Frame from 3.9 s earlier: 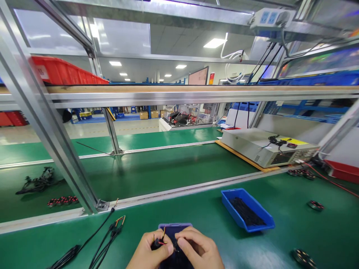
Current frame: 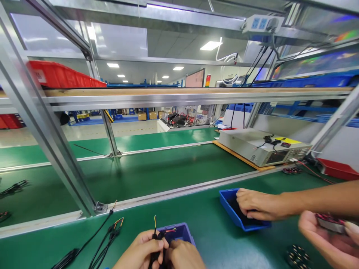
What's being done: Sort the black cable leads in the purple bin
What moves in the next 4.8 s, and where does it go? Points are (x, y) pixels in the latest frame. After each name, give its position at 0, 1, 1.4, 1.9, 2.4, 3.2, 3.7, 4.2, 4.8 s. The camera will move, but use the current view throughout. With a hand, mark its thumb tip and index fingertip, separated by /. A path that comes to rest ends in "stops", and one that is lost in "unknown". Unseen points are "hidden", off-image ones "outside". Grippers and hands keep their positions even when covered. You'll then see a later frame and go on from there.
left hand: (167, 237)/(167, 243) (167, 240)/(158, 249) (167, 242)/(156, 250) (167, 236)/(160, 248) (167, 237)/(158, 248) (167, 238)/(158, 248) (166, 239)/(158, 248) (168, 244)/(161, 251) (167, 236)/(159, 247)
right hand: (165, 256)/(165, 242) (179, 237)/(174, 245) (175, 237)/(170, 246) (173, 237)/(169, 236) (178, 240)/(169, 234) (177, 240)/(168, 242) (177, 241)/(167, 241) (175, 244)/(164, 242) (176, 241)/(172, 229)

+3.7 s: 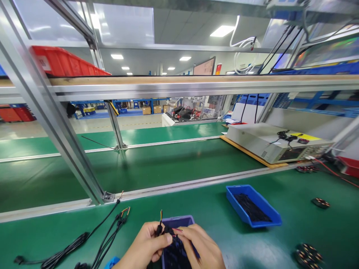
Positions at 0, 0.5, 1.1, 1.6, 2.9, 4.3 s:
bunch of black cable leads with red and yellow wire ends: (162, 232) (163, 234) (162, 232) (162, 233) (157, 232) (170, 235)
left hand: (173, 231)/(165, 239) (176, 236)/(167, 242) (174, 229)/(166, 238) (175, 233)/(166, 239) (167, 209)/(169, 225) (180, 231)/(177, 242)
right hand: (184, 234)/(174, 233) (183, 237)/(172, 234) (184, 234)/(179, 222) (180, 236)/(178, 235) (170, 226)/(165, 228) (191, 225)/(182, 225)

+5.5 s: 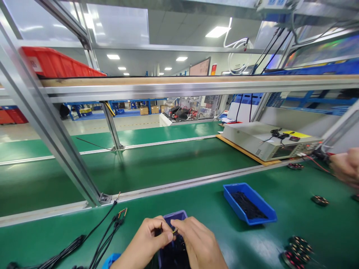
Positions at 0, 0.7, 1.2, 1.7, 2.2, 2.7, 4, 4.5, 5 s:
left hand: (176, 230)/(171, 242) (177, 231)/(172, 242) (172, 222)/(166, 231) (173, 226)/(168, 233) (173, 227)/(169, 236) (175, 230)/(170, 239) (175, 231)/(169, 235) (175, 238)/(166, 232) (172, 226)/(168, 237)
right hand: (184, 228)/(172, 225) (185, 229)/(171, 223) (168, 253)/(167, 259) (173, 239)/(172, 244) (179, 228)/(171, 232) (182, 223)/(177, 224) (180, 229)/(173, 230) (177, 239)/(170, 238) unknown

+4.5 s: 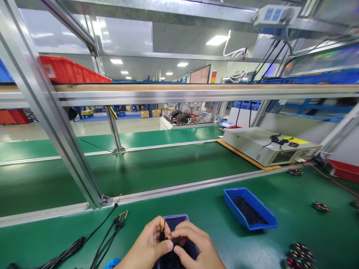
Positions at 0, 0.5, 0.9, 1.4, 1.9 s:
bunch of black cable leads with red and yellow wire ends: (164, 237) (166, 238) (171, 254) outside (173, 252)
left hand: (176, 240)/(167, 235) (173, 228)/(169, 240) unknown

